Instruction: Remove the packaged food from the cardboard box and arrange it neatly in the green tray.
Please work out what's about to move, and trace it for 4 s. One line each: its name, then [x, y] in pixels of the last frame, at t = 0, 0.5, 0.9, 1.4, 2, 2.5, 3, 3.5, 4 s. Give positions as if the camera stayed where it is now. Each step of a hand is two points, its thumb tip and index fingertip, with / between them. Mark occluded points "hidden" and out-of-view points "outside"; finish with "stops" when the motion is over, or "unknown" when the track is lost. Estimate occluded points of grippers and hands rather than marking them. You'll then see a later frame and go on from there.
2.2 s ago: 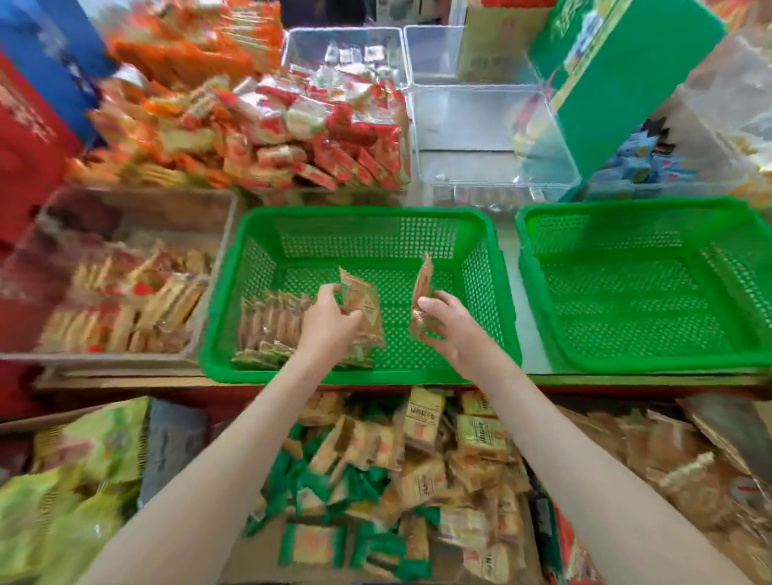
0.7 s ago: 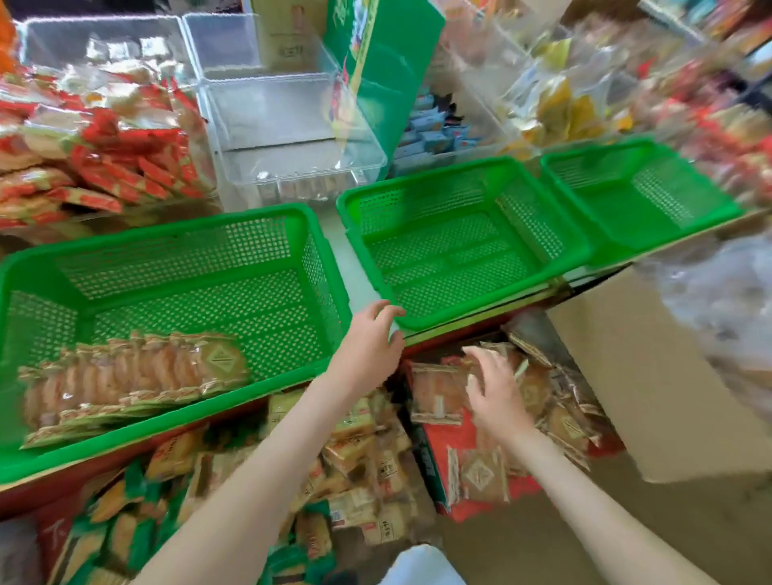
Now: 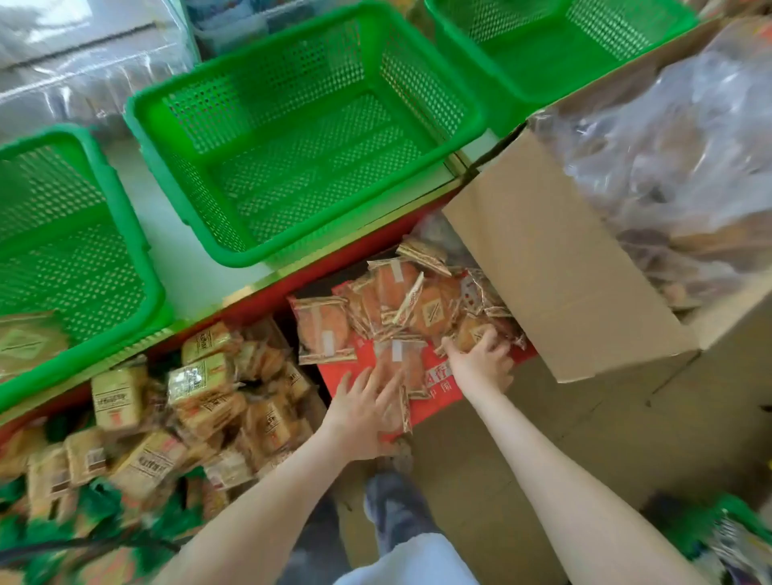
clear-wrapped round biscuit: [391, 413] [385, 392] [358, 341] [138, 293] [36, 313] [24, 339] [21, 335] stops
clear-wrapped round biscuit: [473, 333] [470, 352] [470, 344] [173, 264] [61, 293] [57, 331] [57, 327] stops
clear-wrapped round biscuit: [432, 311] [432, 311] [432, 311] [432, 311] [432, 311] [432, 311] [432, 311] [432, 311] [402, 334]
left hand: [401, 442]/[403, 365] [389, 416]/[395, 348] [381, 365]/[350, 306] [98, 272]/[177, 269] [2, 312]/[13, 296] outside outside [284, 330]/[288, 304] [359, 333]/[320, 304]
right hand: [447, 338]/[491, 329] [453, 366]/[487, 338] [456, 347]/[485, 333] [145, 302]/[145, 265] [24, 323]/[41, 287] [8, 364]/[25, 304] outside/[6, 294] [382, 359]/[410, 317] [397, 353]/[399, 297]

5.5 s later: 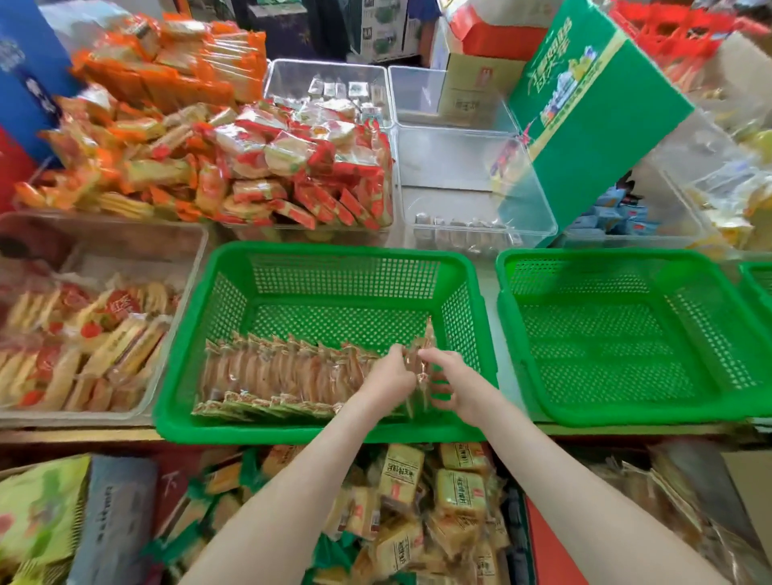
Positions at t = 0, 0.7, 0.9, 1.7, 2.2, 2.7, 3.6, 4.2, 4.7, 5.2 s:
clear-wrapped round biscuit: [411, 372] [385, 381] hidden hidden hidden hidden hidden hidden hidden hidden
clear-wrapped round biscuit: [427, 359] [400, 383] [403, 384] [414, 388] [414, 388] [414, 388] hidden hidden hidden hidden
clear-wrapped round biscuit: hidden hidden hidden [610, 552] [607, 566] [690, 583] [441, 367] [419, 366] hidden hidden
clear-wrapped round biscuit: hidden hidden hidden outside outside outside [453, 371] [431, 373] stops
left hand: [408, 371]/[401, 348] [366, 389]/[365, 379] [405, 376]/[391, 344] outside/[641, 564] outside/[650, 563] outside/[736, 563] [438, 391]/[443, 350] [415, 383]/[421, 340] [618, 504]/[632, 481] [626, 505]/[624, 474]
right hand: [415, 353]/[424, 359] [385, 389]/[406, 368] [421, 385]/[423, 363] outside outside outside [444, 382]/[437, 378] [429, 400]/[428, 364] [646, 525]/[663, 506] [625, 512]/[660, 496]

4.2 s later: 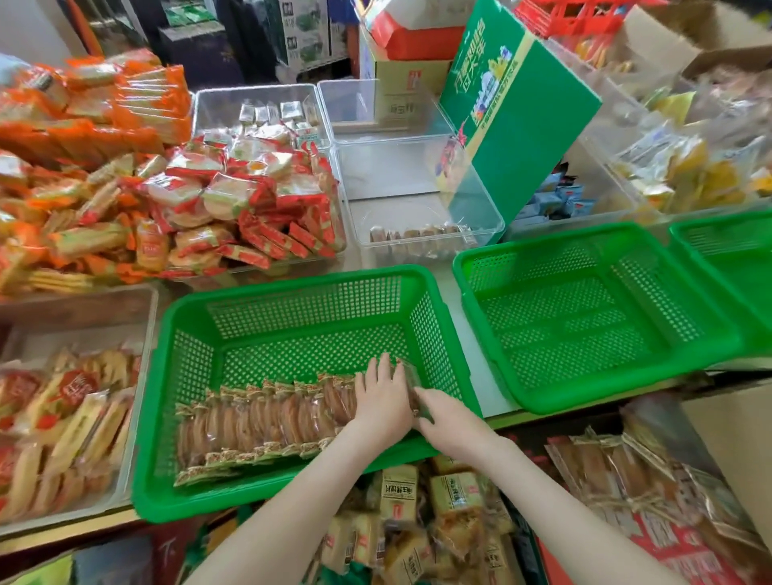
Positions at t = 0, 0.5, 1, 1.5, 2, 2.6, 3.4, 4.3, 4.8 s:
small stack of wrapped biscuits: [609, 468] [609, 468] [611, 468] [614, 481] [634, 446] [281, 334] [210, 351] [204, 354] [204, 354]
left hand: [399, 401]/[398, 356] [602, 480]/[611, 454] [610, 473]/[605, 443] [615, 477]/[612, 468] [642, 453]/[623, 416] [223, 376]/[226, 350] [170, 402]/[162, 360] [372, 385]/[363, 376] [607, 488]/[608, 453]
right hand: [414, 415]/[408, 379] [629, 490]/[642, 468] [610, 478]/[639, 456] [607, 498]/[632, 469] [622, 459]/[641, 405] [261, 358]/[287, 326] [180, 370]/[233, 354] [421, 377]/[413, 355] [647, 521]/[677, 494]

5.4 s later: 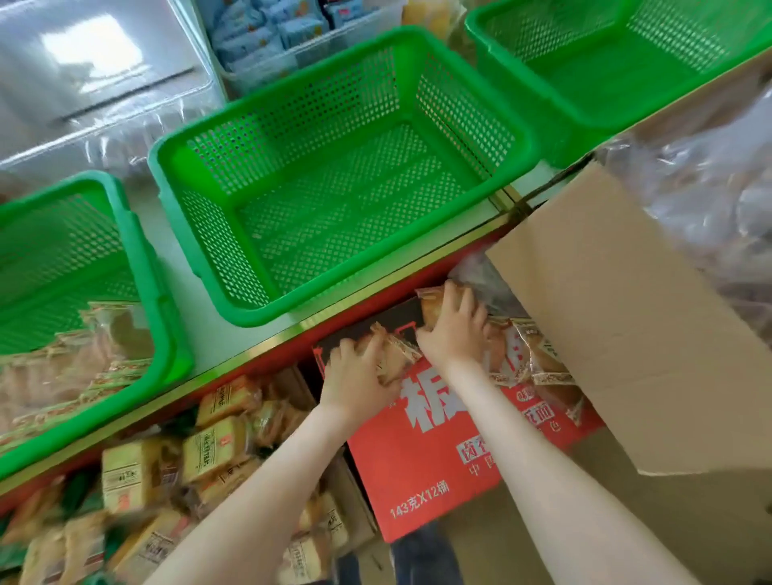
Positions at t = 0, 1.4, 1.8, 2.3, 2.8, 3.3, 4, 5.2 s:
clear-wrapped round biscuit: [388, 356] outside outside outside stops
clear-wrapped round biscuit: [439, 306] outside outside outside outside stops
small stack of wrapped biscuits: [509, 349] [509, 349] [509, 349] [509, 349] [509, 349] [509, 349] [485, 341] [334, 321]
left hand: [398, 378]/[381, 324] outside outside outside outside [251, 375]/[259, 337] [482, 363]/[488, 323] [287, 348]/[283, 303]
right hand: [423, 325]/[452, 279] outside outside outside outside [345, 355]/[351, 312] [508, 359]/[534, 325] [275, 380]/[273, 334]

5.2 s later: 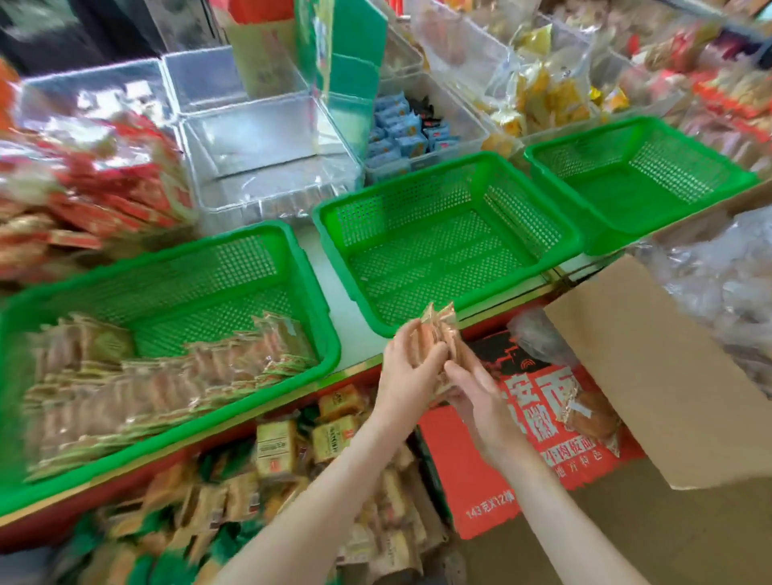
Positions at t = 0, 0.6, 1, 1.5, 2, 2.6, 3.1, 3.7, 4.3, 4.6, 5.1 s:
small stack of wrapped biscuits: [435, 341] [122, 303] [111, 329] [119, 330] [124, 336] stops
clear-wrapped round biscuit: [592, 414] [592, 414] [592, 414] [592, 414] [592, 414] [592, 414] [560, 406] [474, 395] [149, 293] [124, 314] [118, 331]
left hand: [448, 341]/[426, 318] [39, 376]/[26, 340] [73, 375]/[51, 338] [87, 363]/[69, 332] [261, 369]/[252, 332] [453, 441]/[451, 404] [484, 418]/[480, 384] [420, 391]/[422, 357] [109, 388]/[89, 367] [106, 382]/[79, 347] [100, 383]/[71, 350]
right hand: [437, 362]/[436, 333] [100, 315]/[132, 299] [85, 352]/[117, 322] [94, 323]/[133, 337] [303, 358]/[304, 339] [536, 431]/[555, 401] [549, 424]/[567, 382] [470, 410]/[485, 384] [134, 313]/[167, 297] [101, 322]/[147, 308] [103, 338]/[135, 318]

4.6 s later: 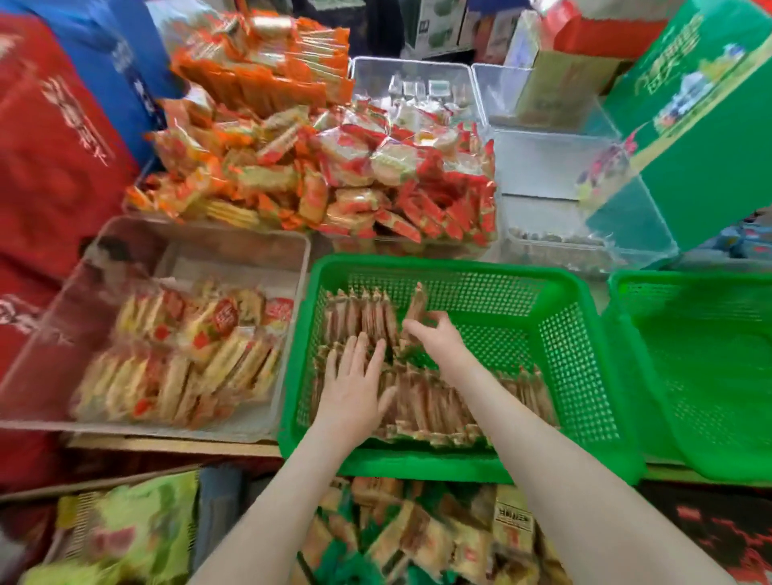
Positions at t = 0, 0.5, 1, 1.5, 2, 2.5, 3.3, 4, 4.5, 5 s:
clear-wrapped round biscuit: [414, 315] [401, 327] stops
left hand: [394, 378]/[379, 333] [389, 377]/[372, 332] [419, 440]/[415, 414] outside/[490, 560] outside outside outside outside outside outside
right hand: [402, 317]/[425, 314] [397, 332]/[411, 319] [492, 435]/[486, 395] outside/[601, 581] outside outside outside outside outside outside

